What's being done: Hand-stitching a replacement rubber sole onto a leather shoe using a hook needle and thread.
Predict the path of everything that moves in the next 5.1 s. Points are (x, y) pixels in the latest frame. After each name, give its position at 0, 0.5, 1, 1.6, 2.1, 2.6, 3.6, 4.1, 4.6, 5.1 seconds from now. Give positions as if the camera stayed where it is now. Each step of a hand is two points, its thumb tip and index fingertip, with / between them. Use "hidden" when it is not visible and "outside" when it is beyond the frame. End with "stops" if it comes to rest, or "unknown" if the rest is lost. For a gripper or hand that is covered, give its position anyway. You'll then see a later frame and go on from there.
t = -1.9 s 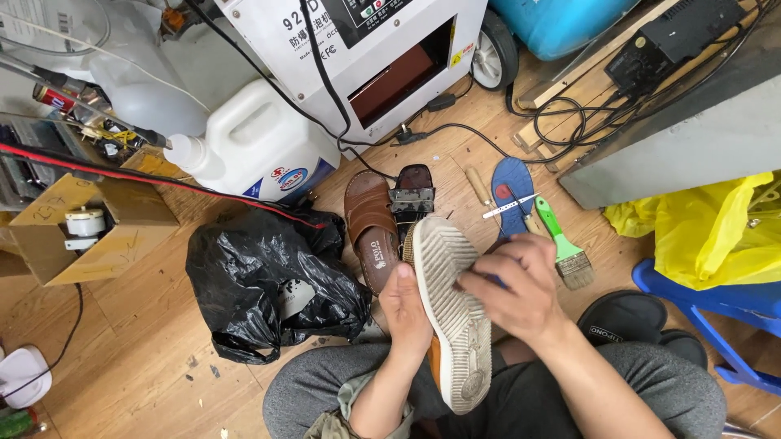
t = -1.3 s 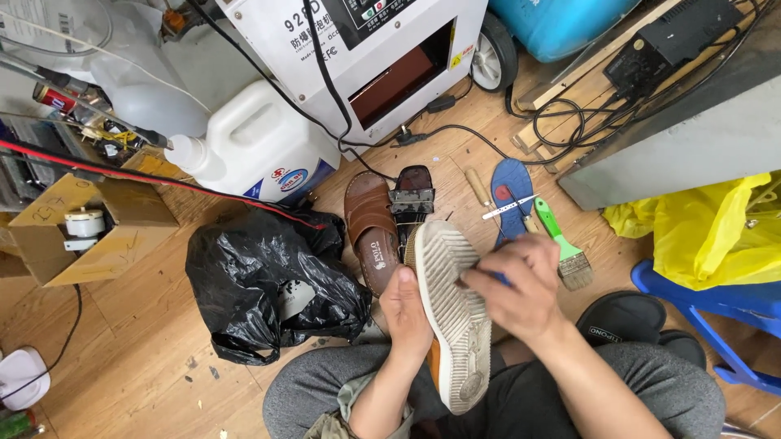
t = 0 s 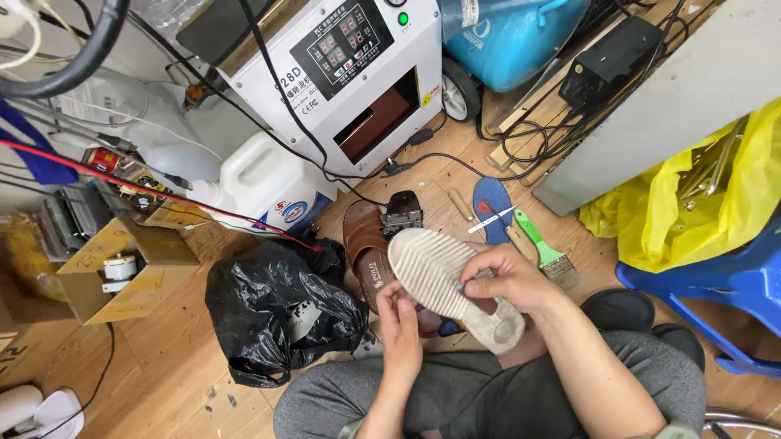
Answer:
tan leather shoe with white ribbed sole: (454, 285) (477, 277) (492, 273) (477, 311) (447, 269) (437, 271) (434, 280) (432, 284) (439, 280) (439, 281)
small folded piece of brown sandpaper: (481, 296) (504, 293) (519, 293) (517, 327) (489, 258) (474, 217) (464, 230) (448, 254) (462, 238) (465, 226)
left hand: (402, 300)/(402, 284) outside/(441, 429) outside (432, 380)/(403, 284) (441, 265)/(424, 230) (432, 266)/(413, 236) (435, 275)/(414, 245) (442, 277)/(421, 245) (443, 278)/(423, 243) (442, 279)/(423, 249)
right hand: (461, 290)/(460, 286) (485, 284)/(484, 274) (503, 277)/(503, 267) (494, 328)/(491, 315) (470, 274)/(467, 275) (474, 210)/(456, 225) (474, 227)/(451, 232) (435, 254)/(430, 253) (457, 237)/(446, 242) (469, 223)/(451, 229)

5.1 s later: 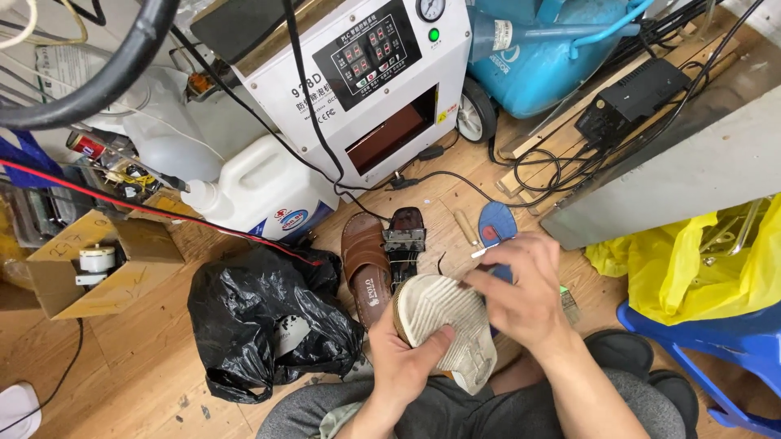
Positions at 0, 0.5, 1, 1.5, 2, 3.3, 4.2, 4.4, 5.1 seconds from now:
tan leather shoe with white ribbed sole: (449, 329) (443, 330) (445, 326) (447, 329) (445, 333) (442, 332) (444, 332) (442, 336) (433, 332)
small folded piece of brown sandpaper: (486, 276) (467, 300) (475, 291) (485, 276) (471, 295) (460, 301) (475, 283) (495, 272) (512, 273)
left hand: (452, 327)/(433, 290) (450, 323)/(431, 289) (448, 322)/(430, 290) (449, 324)/(431, 295) (452, 328)/(433, 293) (448, 327)/(428, 295) (443, 327)/(422, 292) (437, 330)/(418, 289) (396, 318)/(385, 278)
right hand: (490, 272)/(469, 277) (462, 299)/(447, 298) (460, 308)/(454, 292) (497, 272)/(468, 277) (446, 297)/(448, 294) (458, 310)/(449, 305) (471, 284)/(473, 281) (498, 269)/(491, 264) (496, 270)/(500, 265)

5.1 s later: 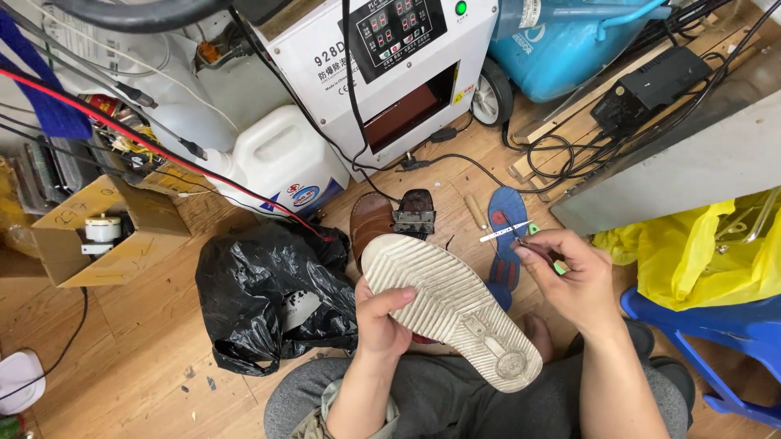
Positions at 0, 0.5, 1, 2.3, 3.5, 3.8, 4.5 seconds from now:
tan leather shoe with white ribbed sole: (449, 307) (440, 302) (431, 293) (423, 291) (425, 296) (430, 298) (431, 293)
small folded piece of brown sandpaper: (535, 250) (532, 259) (540, 257) (429, 297) (448, 274) (454, 268) (427, 297)
left hand: (413, 292)/(402, 253) (400, 290)/(388, 250) (382, 285)/(367, 243) (405, 297)/(385, 266) (409, 298)/(391, 268) (407, 292)/(396, 266) (407, 291)/(399, 272)
right hand: (518, 247)/(522, 242) (515, 257)/(512, 255) (520, 254)/(526, 245) (428, 319)/(431, 300) (447, 288)/(450, 274) (454, 279)/(459, 267) (428, 313)/(432, 299)

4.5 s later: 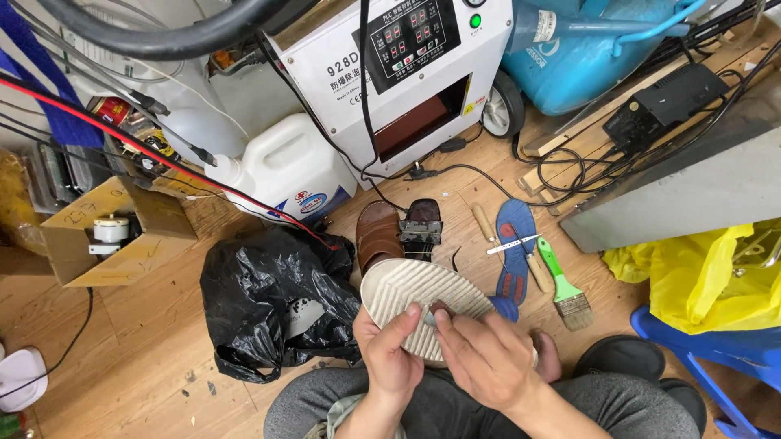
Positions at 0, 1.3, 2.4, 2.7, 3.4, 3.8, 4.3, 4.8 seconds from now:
tan leather shoe with white ribbed sole: (439, 310) (458, 323) (451, 312) (453, 314) (437, 307) (440, 313) (435, 310) (434, 304)
small folded piece of brown sandpaper: (436, 315) (474, 283) (531, 248) (506, 273) (445, 312) (468, 288) (467, 281) (429, 320)
left hand: (415, 307)/(406, 286) (452, 318)/(442, 270) (429, 315)/(418, 268) (417, 309)/(413, 268) (400, 304)/(400, 272) (391, 292)/(396, 262) (394, 292)/(399, 265) (402, 293)/(404, 265)
right hand: (435, 331)/(440, 317) (474, 298)/(477, 282) (538, 269)/(538, 250) (511, 295)/(513, 275) (448, 325)/(449, 315) (463, 301)/(470, 292) (470, 295)/(472, 281) (429, 337)/(434, 326)

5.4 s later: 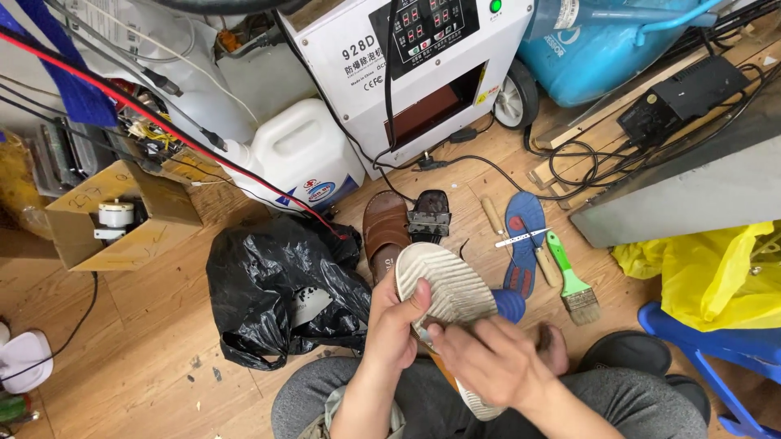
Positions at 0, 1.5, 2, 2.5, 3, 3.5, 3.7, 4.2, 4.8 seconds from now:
tan leather shoe with white ribbed sole: (451, 317) (459, 304) (477, 289) (481, 286) (484, 283) (495, 287) (503, 294) (555, 323) (473, 304)
small folded piece of brown sandpaper: (431, 330) (461, 304) (553, 326) (539, 271) (515, 324) (579, 229) (592, 229) (652, 227) (551, 249)
left hand: (427, 281)/(430, 254) (434, 306)/(422, 270) (463, 348)/(444, 298) (472, 367)/(457, 344) (480, 363)/(462, 350) (429, 354)/(412, 321) (470, 355)/(461, 341) (511, 381)/(512, 316) (476, 298)/(443, 280)
right hand: (438, 345)/(436, 329) (466, 320)/(467, 303) (564, 331)/(535, 332) (550, 292)/(545, 271) (522, 345)/(524, 325) (590, 226)/(584, 227) (602, 227)/(595, 225) (670, 228)/(659, 229) (564, 274)/(558, 254)

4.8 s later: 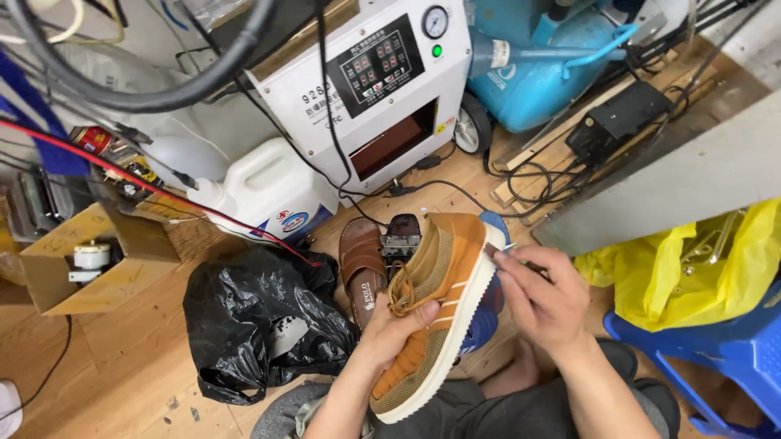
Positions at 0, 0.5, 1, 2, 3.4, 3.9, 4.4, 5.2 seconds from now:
tan leather shoe with white ribbed sole: (437, 311) (425, 300) (424, 297) (427, 313) (427, 316) (427, 315) (424, 315) (426, 308)
small folded piece of brown sandpaper: (494, 252) (454, 273) (462, 292) (467, 275) (493, 269) (473, 296) (472, 269) (481, 253)
left hand: (435, 305)/(411, 290) (421, 287)/(399, 281) (416, 289)/(382, 280) (429, 295)/(399, 294) (434, 294)/(398, 293) (431, 299)/(406, 290) (428, 299)/(400, 290) (429, 293)/(398, 284)
right hand: (507, 274)/(501, 256) (463, 288)/(460, 277) (478, 297)/(481, 277) (469, 337)/(452, 325) (505, 286)/(487, 282) (471, 302)/(459, 309) (453, 311)/(446, 320) (466, 302)/(450, 297)

